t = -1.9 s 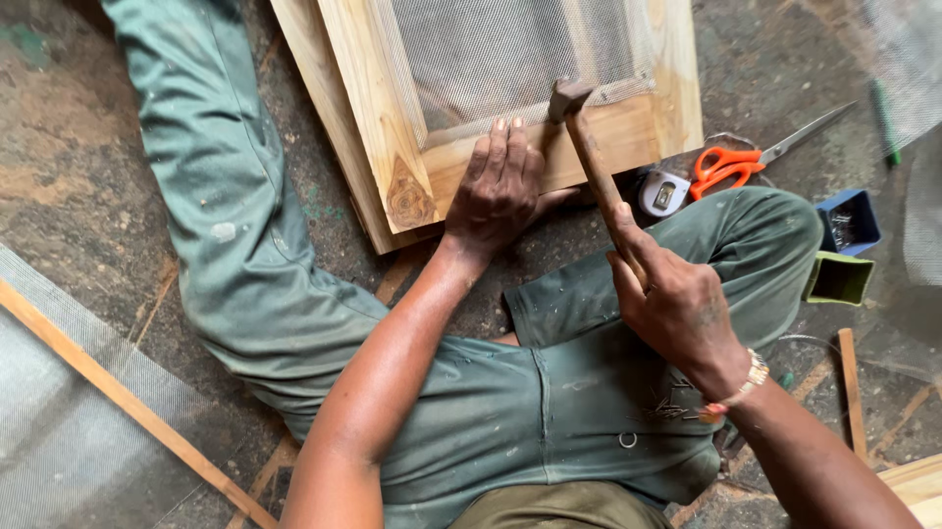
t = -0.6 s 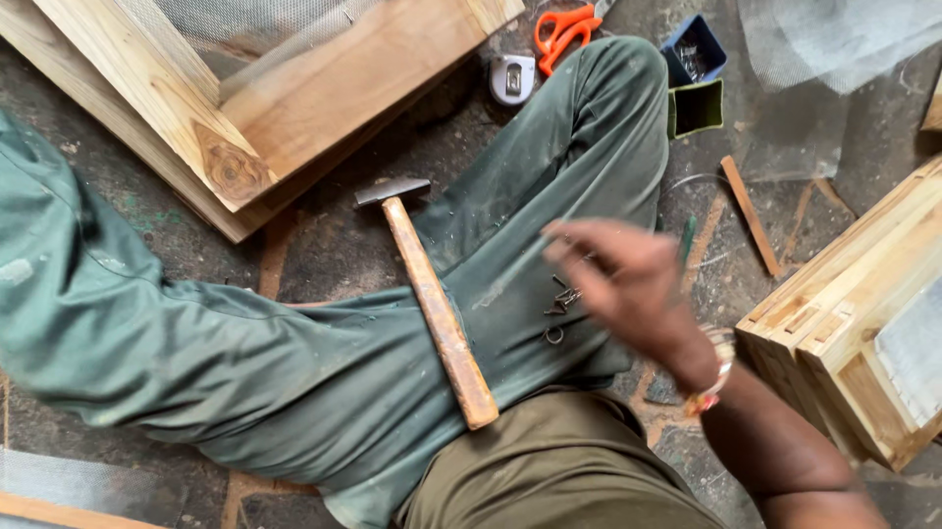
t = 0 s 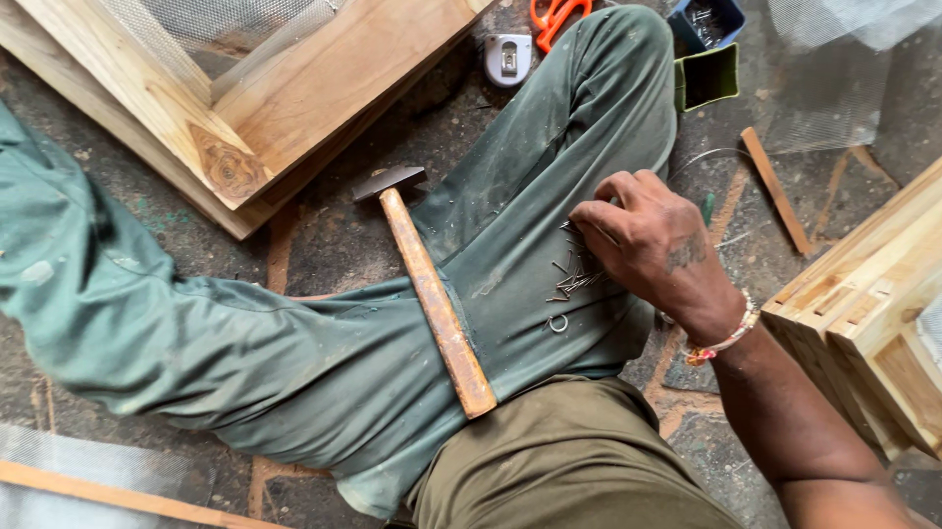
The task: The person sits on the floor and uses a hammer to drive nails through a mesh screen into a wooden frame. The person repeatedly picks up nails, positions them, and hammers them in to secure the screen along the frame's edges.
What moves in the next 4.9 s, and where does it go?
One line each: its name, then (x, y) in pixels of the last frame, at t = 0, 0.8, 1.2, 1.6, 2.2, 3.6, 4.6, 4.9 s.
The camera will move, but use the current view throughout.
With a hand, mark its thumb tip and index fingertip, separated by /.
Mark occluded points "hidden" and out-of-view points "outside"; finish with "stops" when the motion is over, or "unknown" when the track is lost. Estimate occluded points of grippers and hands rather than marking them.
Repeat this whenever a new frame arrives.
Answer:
wooden-handled hammer: (433, 287) (433, 287) (433, 287) (433, 287) (428, 279) (499, 222) (472, 199) (472, 202)
small metal nail: (574, 222) (599, 234) (469, 253) (370, 146) (254, 19) (278, 26) (268, 31) (269, 25)
left hand: (181, 225)/(133, 205) (415, 307)/(380, 270) (456, 253)/(458, 240) (320, 162)/(342, 134) (248, 19)/(252, 24) (276, 28)/(267, 28) (260, 28)/(261, 33) (256, 24)/(262, 29)
right hand: (578, 226)/(582, 214) (599, 243)/(601, 230) (484, 259)/(486, 247) (402, 230)/(398, 189) (385, 264)/(379, 208) (454, 220)/(448, 153) (423, 183)/(418, 114) (428, 186)/(420, 120)

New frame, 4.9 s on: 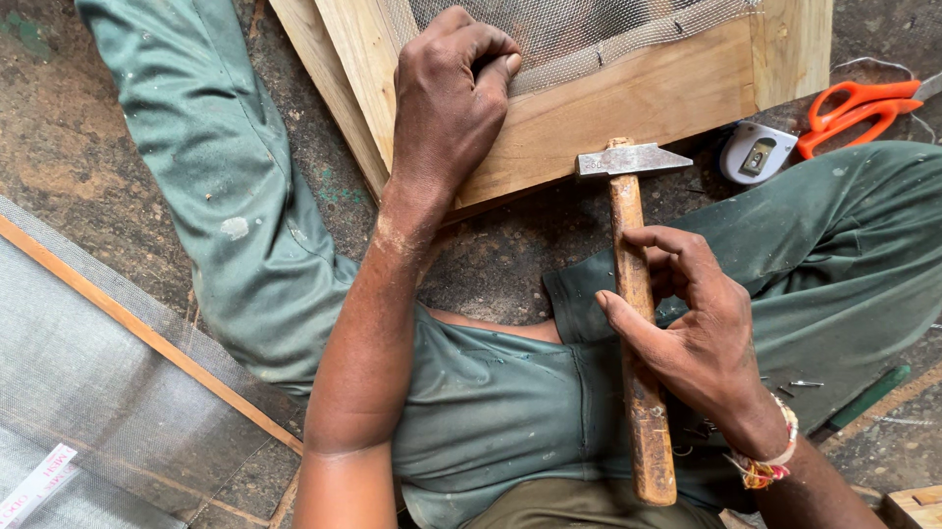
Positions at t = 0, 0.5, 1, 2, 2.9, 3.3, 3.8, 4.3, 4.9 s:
wooden-handled hammer: (637, 320) (637, 318) (676, 313) outside outside (699, 89) (689, 125) stops
left hand: (507, 51)/(510, 57) (511, 56)/(512, 59) (512, 60)/(501, 69) (499, 65)/(495, 79) (517, 66)/(505, 53) (516, 70)/(506, 67) (517, 64)/(515, 52) (518, 72)/(512, 68) (512, 69)/(510, 67)
right hand: (605, 299)/(632, 231) (603, 298)/(634, 230) (633, 299)/(645, 216) (675, 59)/(744, 63) (695, 51)/(731, 43) (701, 136)/(697, 41) (693, 176)/(692, 88) stops

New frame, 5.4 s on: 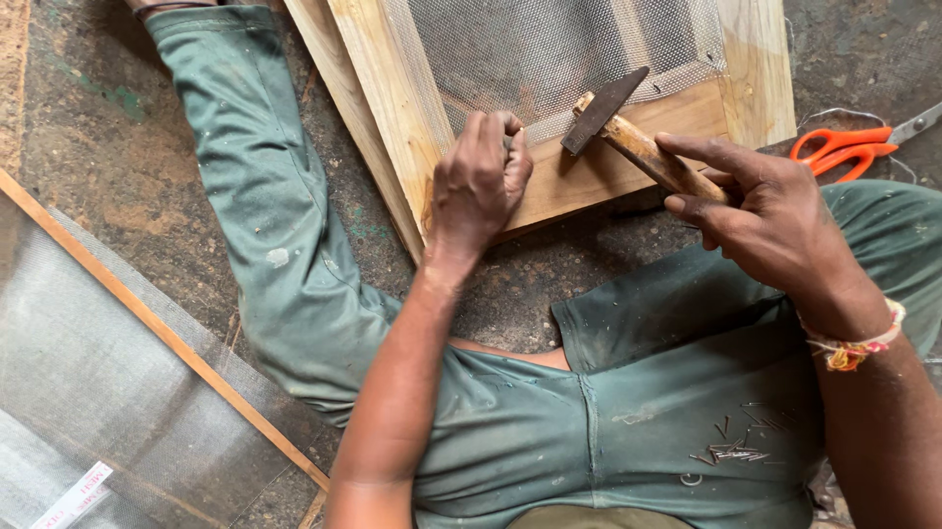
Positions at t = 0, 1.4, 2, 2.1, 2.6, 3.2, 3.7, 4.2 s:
wooden-handled hammer: (662, 166) (606, 218) (665, 287) (661, 291) (634, 324) (638, 308) (644, 295) (643, 285)
small metal nail: hidden (513, 150) (540, 190) (540, 190) (533, 180) (525, 167) (534, 108) (533, 109)
left hand: (517, 131)/(510, 132) (516, 149)/(505, 144) (529, 246)/(510, 167) (531, 244)/(512, 167) (512, 198)/(516, 199) (520, 172)/(521, 158) (526, 110)/(524, 109) (525, 110)/(526, 110)
right hand: (668, 207)/(665, 140) (624, 226)/(592, 174) (649, 315)/(665, 222) (644, 325)/(665, 226) (615, 335)/(640, 263) (617, 323)/(641, 254) (623, 312)/(647, 244) (624, 308)/(647, 240)

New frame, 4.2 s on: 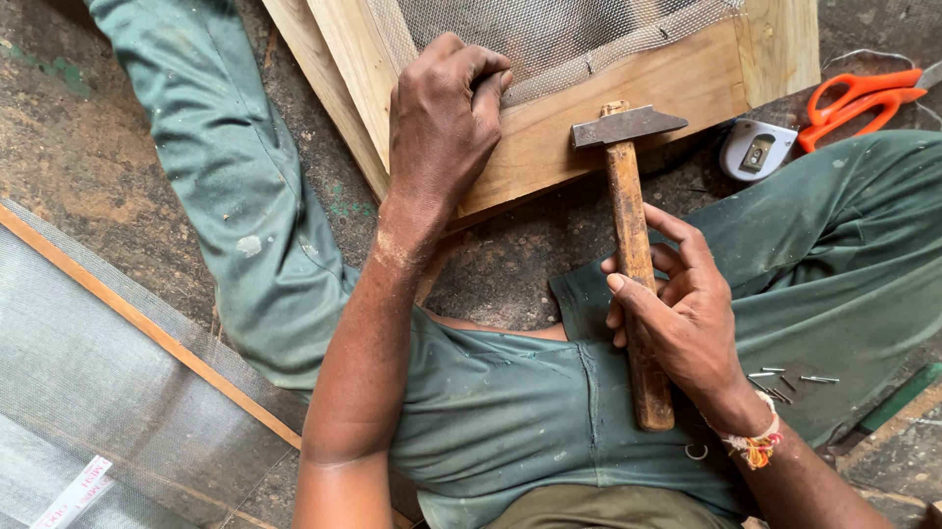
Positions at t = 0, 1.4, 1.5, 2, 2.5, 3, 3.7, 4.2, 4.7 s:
wooden-handled hammer: (634, 257) (630, 259) (630, 259) (636, 262) (588, 174) (582, 175) (560, 175) (568, 181) (563, 198)
wooden frame with mesh screen: (556, 65) (556, 65) (556, 65) (556, 65) (556, 65) (556, 65) (520, 66) (517, 65) (524, 62)
small metal nail: (509, 71) (506, 80) (506, 80) (506, 87) (506, 90) (507, 83) (514, 97) stops
left hand: (502, 72)/(503, 72) (502, 80)/(499, 81) (503, 79)/(498, 79) (499, 91)/(495, 88) (499, 95)/(492, 94) (502, 91)/(492, 90) (433, 105)/(320, 67) (438, 103)/(321, 61) (448, 101)/(333, 60)
right hand: (614, 282)/(638, 208) (611, 284)/(634, 211) (611, 283)/(634, 210) (616, 284)/(638, 208) (602, 220)/(590, 145) (598, 216)/(586, 159) (575, 241)/(552, 191) (574, 236)/(579, 164) (593, 236)/(572, 169)

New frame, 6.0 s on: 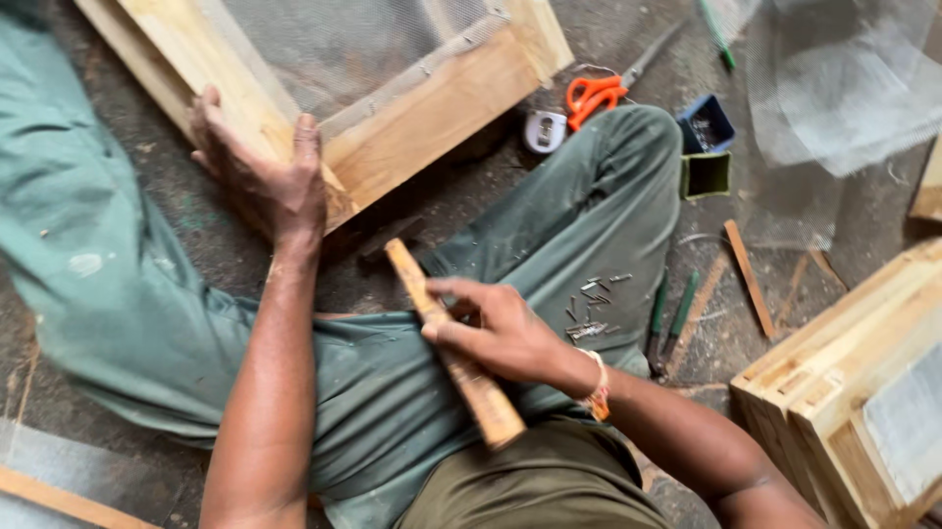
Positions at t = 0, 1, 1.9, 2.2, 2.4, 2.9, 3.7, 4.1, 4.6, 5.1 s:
wooden-handled hammer: (446, 335) (441, 350) (441, 350) (441, 350) (441, 350) (430, 324) (436, 324) stops
wooden frame with mesh screen: (346, 71) (376, 89) (383, 99) (372, 95) stops
small metal nail: hidden (632, 284) (580, 264) (458, 259) (431, 261) (300, 125) (306, 125) stops
left hand: (308, 120)/(201, 88) (313, 134)/(285, 127) (299, 153)/(303, 186) (448, 264)/(453, 238) (428, 267)/(431, 243) (287, 123)/(294, 125) (296, 125)/(298, 123) stops
right hand: (432, 330)/(425, 291) (638, 291)/(642, 280) (587, 269)/(590, 261) (470, 274)/(470, 251) (437, 266)/(433, 242) (397, 307)/(396, 250) stops

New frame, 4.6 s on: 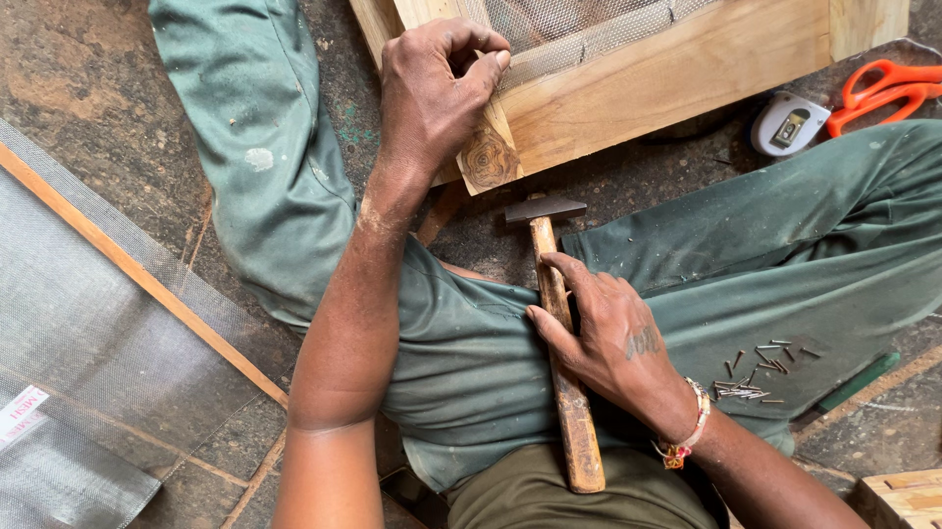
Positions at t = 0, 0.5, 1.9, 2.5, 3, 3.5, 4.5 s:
wooden-handled hammer: (564, 345) (564, 346) (665, 41) outside outside (665, 70) (633, 155)
small metal nail: (508, 53) (511, 56) (505, 46) (501, 48) (498, 44) (510, 53) (496, 71)
right hand: (532, 314)/(549, 254) (532, 314)/(550, 253) (663, 77)/outside (645, 31)/outside (666, 26)/outside (649, 95)/(652, 17) (619, 144)/(605, 93)

